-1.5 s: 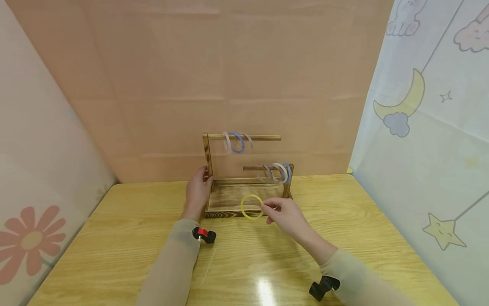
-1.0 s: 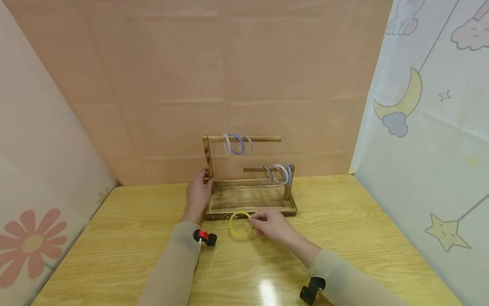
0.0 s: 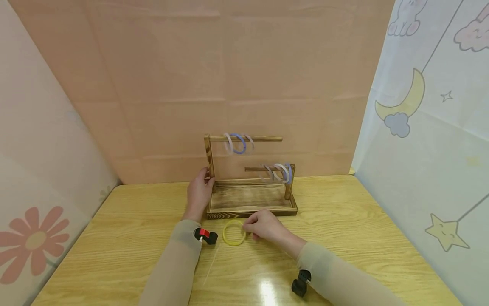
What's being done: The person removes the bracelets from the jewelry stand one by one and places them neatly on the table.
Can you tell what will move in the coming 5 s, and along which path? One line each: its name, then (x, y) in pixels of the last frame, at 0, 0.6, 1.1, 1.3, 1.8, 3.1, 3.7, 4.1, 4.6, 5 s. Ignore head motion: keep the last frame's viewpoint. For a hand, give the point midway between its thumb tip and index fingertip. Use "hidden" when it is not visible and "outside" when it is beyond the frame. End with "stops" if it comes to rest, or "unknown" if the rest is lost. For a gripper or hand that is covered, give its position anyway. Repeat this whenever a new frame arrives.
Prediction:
right hand: (245, 232) (245, 233) (246, 234) (245, 233) (249, 218) (264, 149) (260, 148) (259, 148) stops

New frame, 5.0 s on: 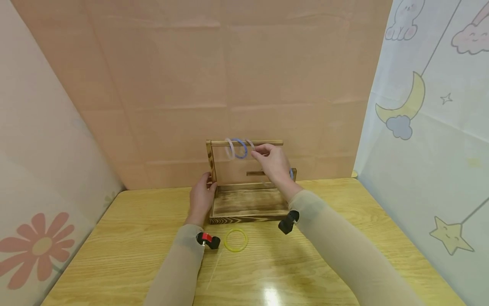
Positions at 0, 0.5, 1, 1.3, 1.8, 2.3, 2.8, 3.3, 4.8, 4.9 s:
translucent mauve bracelet: (251, 148) (252, 148) (255, 146) (258, 146) (267, 145) (275, 145) (283, 145) (290, 146) (284, 178) (281, 181)
right hand: (255, 152) (256, 152) (257, 150) (261, 149) (269, 149) (277, 148) (286, 149) (294, 149) (298, 181) (296, 184)

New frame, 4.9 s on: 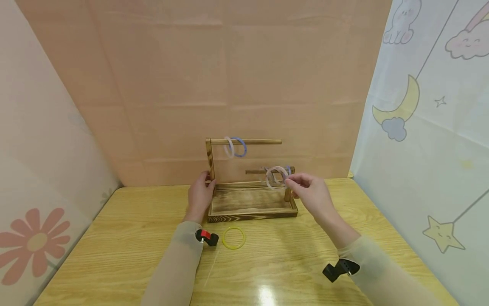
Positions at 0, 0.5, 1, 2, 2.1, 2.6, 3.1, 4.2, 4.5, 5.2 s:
translucent mauve bracelet: (276, 178) (267, 197) (263, 213) (260, 230) (260, 231) (258, 234) stops
right hand: (290, 181) (280, 198) (274, 211) (271, 228) (271, 229) (269, 231) (269, 233) (270, 235) (269, 234) (270, 212)

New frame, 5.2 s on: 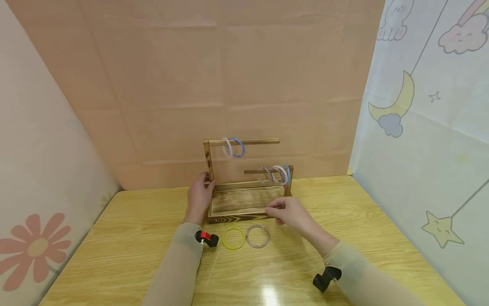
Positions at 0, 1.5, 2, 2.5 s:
right hand: (270, 211) (257, 157) (253, 152) (251, 150)

